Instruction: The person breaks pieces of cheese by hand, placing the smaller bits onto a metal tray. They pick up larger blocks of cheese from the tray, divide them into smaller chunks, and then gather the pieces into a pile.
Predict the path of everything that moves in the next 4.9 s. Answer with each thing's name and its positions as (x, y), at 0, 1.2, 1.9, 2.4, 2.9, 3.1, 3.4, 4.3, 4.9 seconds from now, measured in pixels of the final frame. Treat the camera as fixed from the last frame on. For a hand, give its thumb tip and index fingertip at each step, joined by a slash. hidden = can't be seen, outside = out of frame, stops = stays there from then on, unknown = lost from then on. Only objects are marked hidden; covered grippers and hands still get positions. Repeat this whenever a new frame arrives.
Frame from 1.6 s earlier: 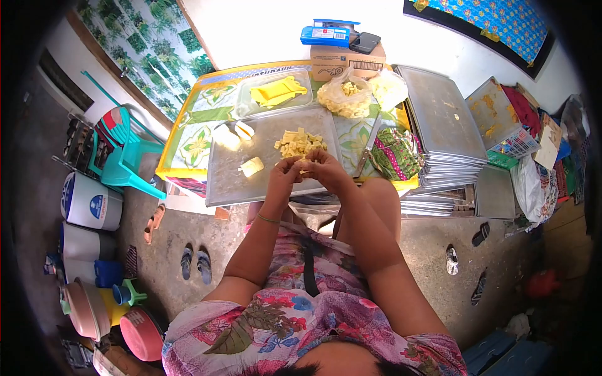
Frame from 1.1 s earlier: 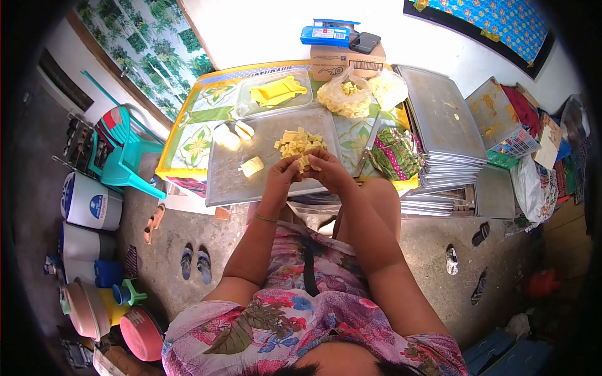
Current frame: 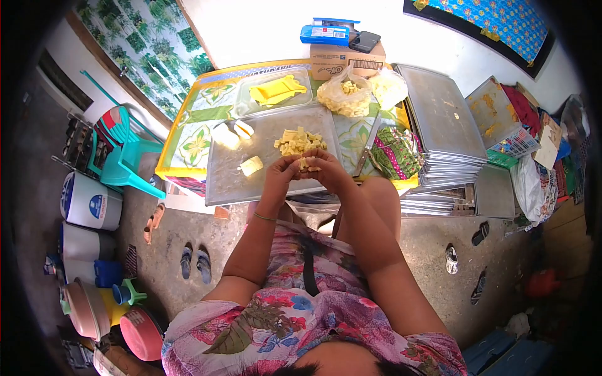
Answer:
left hand: (297, 162)/(300, 158) (296, 158)/(295, 156) (279, 150)/(272, 146) (272, 155)/(266, 150) (272, 154)/(266, 148) (276, 153)/(270, 147) (276, 153)/(271, 147) (289, 136)/(288, 129) (290, 130)/(286, 126)
right hand: (309, 157)/(306, 156) (301, 157)/(304, 150) (281, 134)/(276, 123) (311, 228)/(279, 213) (321, 229)/(277, 208) (305, 218)/(264, 204) (329, 233)/(282, 210) (286, 173)/(275, 153) (310, 135)/(313, 124)

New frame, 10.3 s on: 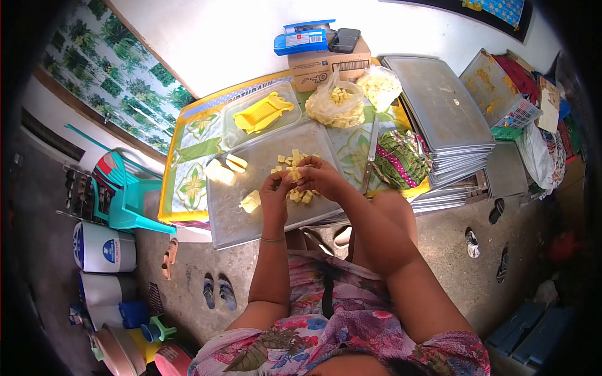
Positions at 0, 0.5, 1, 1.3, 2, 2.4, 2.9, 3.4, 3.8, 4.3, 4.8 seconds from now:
left hand: (287, 177)/(288, 173) (288, 178)/(289, 171) (289, 179)/(289, 173) (287, 178)/(288, 172) (291, 178)/(292, 173) (289, 178)/(287, 172) (286, 179)/(284, 174) (288, 196)/(279, 187) (291, 201)/(277, 189) stops
right hand: (301, 168)/(299, 167) (300, 174)/(300, 168) (297, 174)/(297, 170) (301, 169)/(299, 166) (299, 177)/(299, 170) (296, 180)/(298, 169) (302, 173)/(302, 167) (304, 176)/(301, 166) (314, 185)/(310, 172) (313, 198)/(316, 181) (308, 165)/(314, 154)

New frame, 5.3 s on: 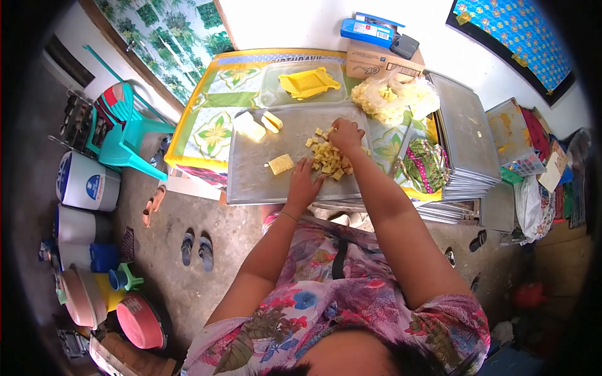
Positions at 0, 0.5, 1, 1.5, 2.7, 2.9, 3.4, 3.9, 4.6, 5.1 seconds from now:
short stick of sliced cheese: hidden (324, 158) (323, 169) (322, 172) (326, 176) (326, 178) (329, 180) (325, 175) (325, 173) (329, 163)
left hand: (323, 176)/(311, 159) (320, 164)/(316, 153) (318, 169)/(316, 163) (324, 177)/(317, 166) (318, 177)/(320, 171) (319, 178)/(318, 172) (321, 179)/(321, 173) (318, 175)/(317, 170) (316, 174)/(316, 170) (321, 163)/(323, 160)
right hand: (331, 133)/(336, 126) (330, 160)/(330, 152) (334, 171)/(334, 164) (334, 177)/(334, 169) (334, 179)/(331, 169) (336, 176)/(332, 170) (336, 184)/(336, 173) (330, 178)/(329, 171) (324, 178)/(324, 168) (336, 160)/(330, 156)

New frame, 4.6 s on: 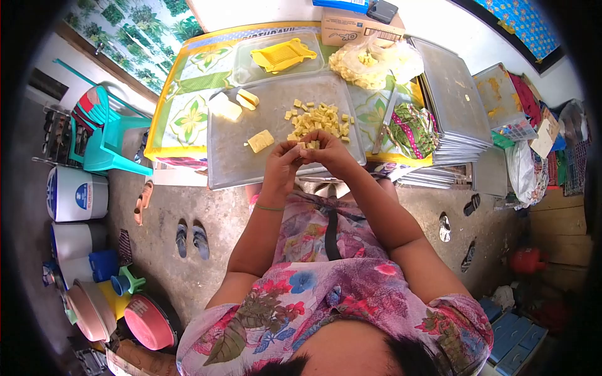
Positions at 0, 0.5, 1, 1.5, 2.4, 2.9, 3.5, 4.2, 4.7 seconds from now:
pile of yellow cheese cubes: (319, 120) (319, 120) (319, 120) (319, 120) (312, 111) (307, 106) (327, 107) (342, 74) (356, 59)
short stick of sliced cheese: (306, 146) (309, 134) (321, 89) hidden hidden hidden hidden hidden hidden
left hand: (297, 147)/(296, 143) (301, 135)/(303, 132) (312, 97)/(312, 92) (327, 143)/(298, 122) (310, 116)/(289, 115) (290, 109)/(291, 103) (346, 54)/(337, 49) (333, 45)/(336, 30) (330, 49)/(326, 35)
right hand: (305, 151)/(304, 140) (316, 130)/(310, 127) (327, 94)/(318, 88) (350, 109)/(331, 83) (320, 109)/(312, 89) (307, 91)/(297, 92) (322, 91)/(310, 98) (343, 61)/(331, 62) (356, 46)/(341, 48)

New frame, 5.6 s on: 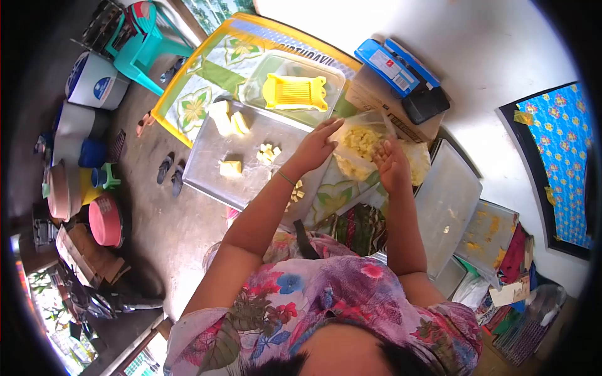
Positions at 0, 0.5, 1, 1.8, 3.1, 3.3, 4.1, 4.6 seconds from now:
small handful of cheese cubes: (296, 193) (296, 193) (296, 193) (281, 192) (284, 165) (293, 167) hidden hidden
left hand: (334, 144)/(343, 123) (254, 212)/(242, 191) (265, 199)/(267, 191) (284, 216)/(278, 180) (299, 174)/(297, 161) (277, 174)/(274, 164) (298, 196)/(282, 172) (273, 203)/(259, 179)
right hand: (391, 143)/(386, 137) (303, 209)/(298, 182) (264, 156)/(263, 138) (297, 209)/(288, 171) (296, 156)/(284, 155) (304, 153)/(293, 152) (367, 133)/(368, 130) (284, 207)/(273, 179)

